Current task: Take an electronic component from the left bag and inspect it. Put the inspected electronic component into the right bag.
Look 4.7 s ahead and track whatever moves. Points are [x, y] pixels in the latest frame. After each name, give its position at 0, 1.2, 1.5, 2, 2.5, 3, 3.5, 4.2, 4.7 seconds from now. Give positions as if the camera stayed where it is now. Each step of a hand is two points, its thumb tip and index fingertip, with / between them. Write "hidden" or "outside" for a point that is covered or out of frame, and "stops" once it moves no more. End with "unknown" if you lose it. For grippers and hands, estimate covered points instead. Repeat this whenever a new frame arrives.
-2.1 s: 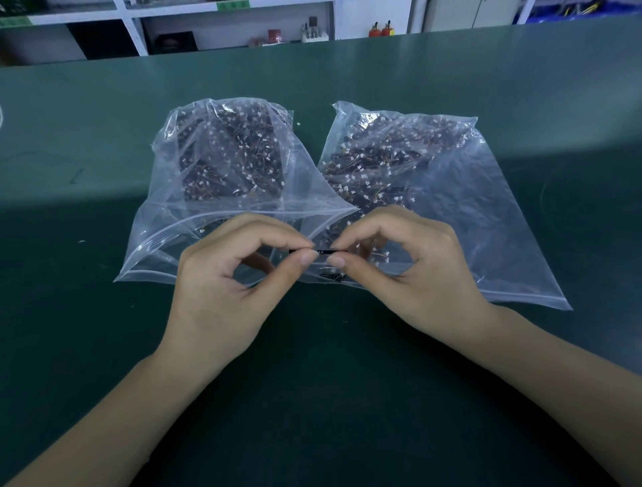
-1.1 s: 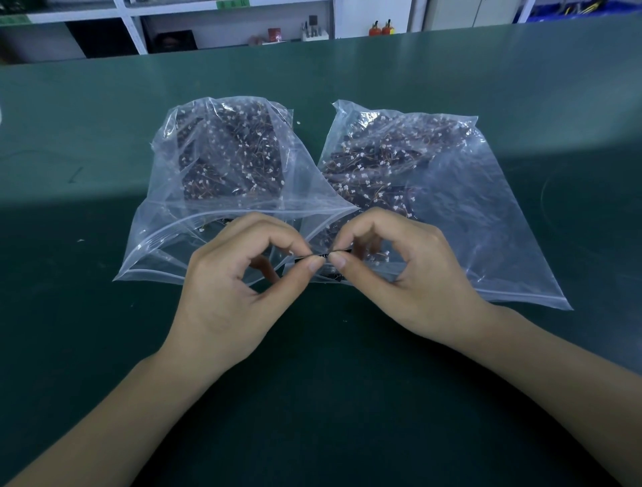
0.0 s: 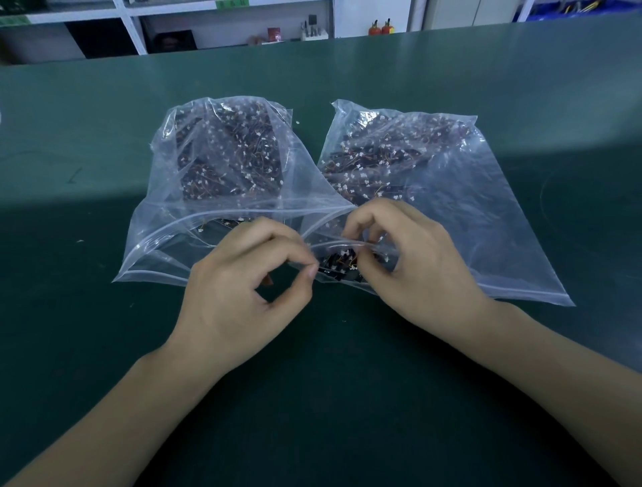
small black circuit strip with wires and white connector: hidden hidden hidden [321, 249] [320, 251] [318, 252] [318, 252] [331, 268] [337, 267]
left hand: [305, 268]/[309, 272] [258, 260]/[258, 236] [256, 256]/[261, 250] [298, 249]/[302, 241] [303, 254]/[305, 250] [299, 254]/[297, 261] [295, 255]/[296, 263] [305, 265]/[310, 273] [316, 268]/[323, 268]
right hand: [366, 253]/[352, 239] [363, 255]/[349, 244] [358, 262]/[343, 243] [338, 248]/[335, 235] [333, 257]/[332, 250] [333, 258]/[333, 258] [333, 255]/[333, 254] [362, 255]/[346, 245] [358, 254]/[348, 247]

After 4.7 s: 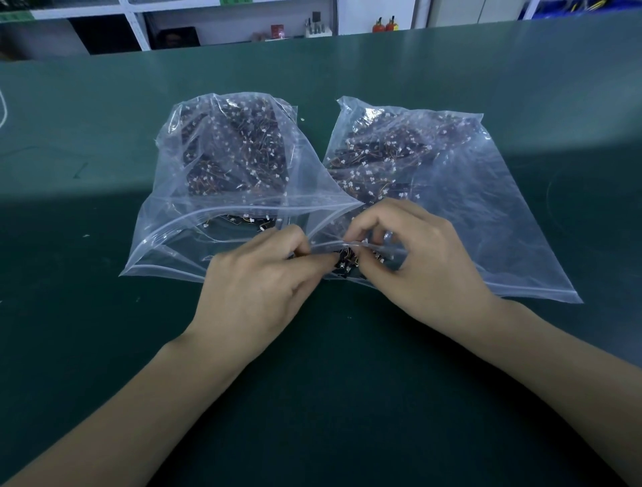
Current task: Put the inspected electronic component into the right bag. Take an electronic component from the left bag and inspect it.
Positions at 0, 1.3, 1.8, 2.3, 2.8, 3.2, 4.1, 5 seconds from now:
small black circuit strip with wires and white connector: hidden [317, 252] [325, 261] [334, 242] [330, 238] [328, 243] [328, 247] [337, 266]
left hand: [321, 264]/[329, 265] [276, 236]/[286, 255] [278, 234]/[295, 255] [314, 248]/[310, 228] [316, 249]/[306, 227] [316, 251]/[305, 225] [317, 255]/[312, 226] [316, 266]/[324, 261]
right hand: [364, 251]/[354, 244] [337, 277]/[335, 235] [334, 271]/[333, 252] [347, 244]/[341, 242] [348, 240]/[343, 233] [344, 245]/[344, 239] [342, 251]/[343, 246] [372, 254]/[356, 242]

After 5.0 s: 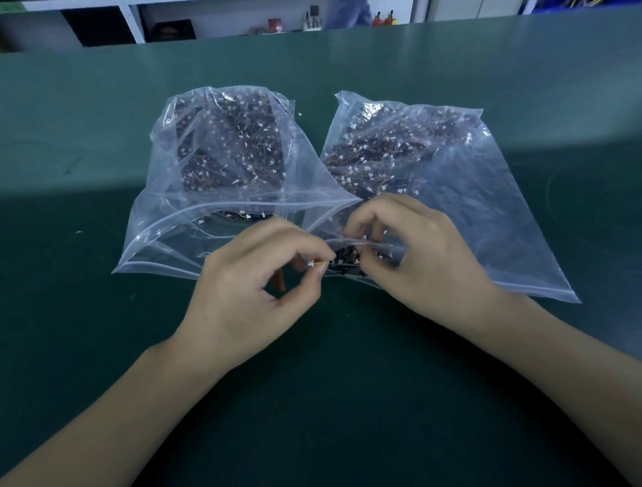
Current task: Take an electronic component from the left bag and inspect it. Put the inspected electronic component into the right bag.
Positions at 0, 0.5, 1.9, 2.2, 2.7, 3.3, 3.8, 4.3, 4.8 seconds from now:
left hand: [314, 262]/[322, 258] [303, 271]/[322, 265] [250, 250]/[250, 248] [260, 251]/[251, 233] [257, 230]/[260, 236] [308, 245]/[317, 228] [303, 241]/[300, 245] [305, 244]/[302, 252] [304, 243]/[305, 248]
right hand: [370, 250]/[355, 238] [366, 249]/[354, 240] [360, 253]/[349, 249] [361, 254]/[348, 248] [354, 268]/[338, 238] [343, 244]/[340, 245] [342, 245]/[342, 247] stops

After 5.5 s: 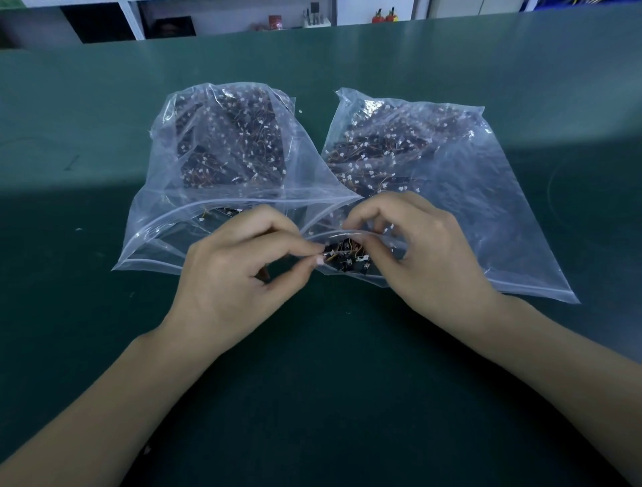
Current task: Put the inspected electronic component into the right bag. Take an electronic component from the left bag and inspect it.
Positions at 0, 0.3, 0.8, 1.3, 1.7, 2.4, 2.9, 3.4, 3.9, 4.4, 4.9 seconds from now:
small black circuit strip with wires and white connector: hidden hidden hidden hidden hidden [331, 242] [334, 241] [333, 243] [333, 243] [316, 264] [336, 249]
left hand: [310, 251]/[312, 250] [296, 237]/[291, 255] [274, 240]/[273, 252] [265, 234]/[259, 212] [263, 229]/[268, 228] [310, 244]/[311, 233] [312, 245]/[312, 242] [311, 243]/[311, 245] [310, 246]/[310, 249] [290, 247]/[293, 262] [307, 235]/[302, 251]
right hand: [361, 234]/[354, 231] [361, 238]/[351, 233] [361, 249]/[348, 243] [358, 249]/[345, 248] [360, 252]/[346, 251] [348, 240]/[341, 234] [344, 244]/[348, 238] [342, 246]/[351, 245] [341, 249]/[350, 246] [351, 266]/[335, 228] [365, 242]/[348, 219]

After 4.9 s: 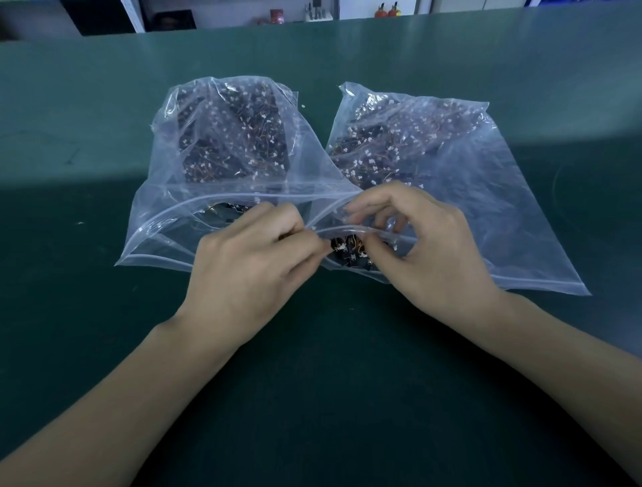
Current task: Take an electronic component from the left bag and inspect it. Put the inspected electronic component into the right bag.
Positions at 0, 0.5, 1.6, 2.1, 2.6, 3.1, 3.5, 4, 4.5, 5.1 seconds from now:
small black circuit strip with wires and white connector: hidden hidden hidden [299, 232] [326, 236] [329, 222] [335, 231] [335, 233] [334, 234] [342, 249]
left hand: [311, 230]/[306, 247] [307, 236]/[290, 255] [282, 233]/[286, 219] [293, 222]/[306, 197] [316, 244]/[334, 223] [309, 223]/[308, 213] [321, 234]/[319, 229] [322, 239]/[321, 234] [322, 239]/[319, 235] [307, 239]/[312, 247]
right hand: [369, 238]/[352, 214] [367, 244]/[348, 222] [367, 253]/[346, 234] [331, 269]/[333, 228] [347, 239]/[349, 235] [351, 231]/[353, 228] [345, 237]/[349, 230] [345, 239]/[349, 234] [343, 243]/[349, 237] [370, 246]/[356, 236]

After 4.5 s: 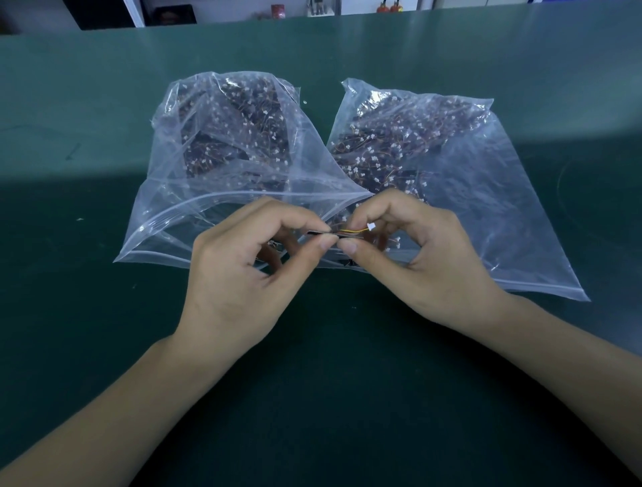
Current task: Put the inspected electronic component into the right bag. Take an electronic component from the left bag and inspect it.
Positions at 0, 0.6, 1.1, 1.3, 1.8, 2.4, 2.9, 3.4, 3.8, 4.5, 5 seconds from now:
small black circuit strip with wires and white connector: [337, 232] [345, 247] [344, 245] hidden hidden hidden hidden hidden hidden hidden hidden
small black circuit strip with wires and white connector: hidden hidden hidden hidden hidden hidden [290, 212] [340, 238] [337, 232] [336, 239] [334, 238]
left hand: [325, 237]/[322, 232] [310, 237]/[315, 245] [311, 236]/[311, 244] [318, 251]/[327, 247] [276, 215]/[262, 222] [260, 214]/[263, 205] [274, 206]/[267, 207] [318, 234]/[317, 223] [320, 230]/[324, 219] [318, 240]/[310, 232] [315, 238]/[307, 232]
right hand: [346, 241]/[352, 234] [373, 244]/[359, 233] [376, 232]/[362, 228] [376, 235]/[361, 232] [369, 241]/[355, 236] [360, 249]/[354, 240] [335, 260]/[341, 230] [347, 237]/[340, 231] [352, 240]/[346, 232] stops

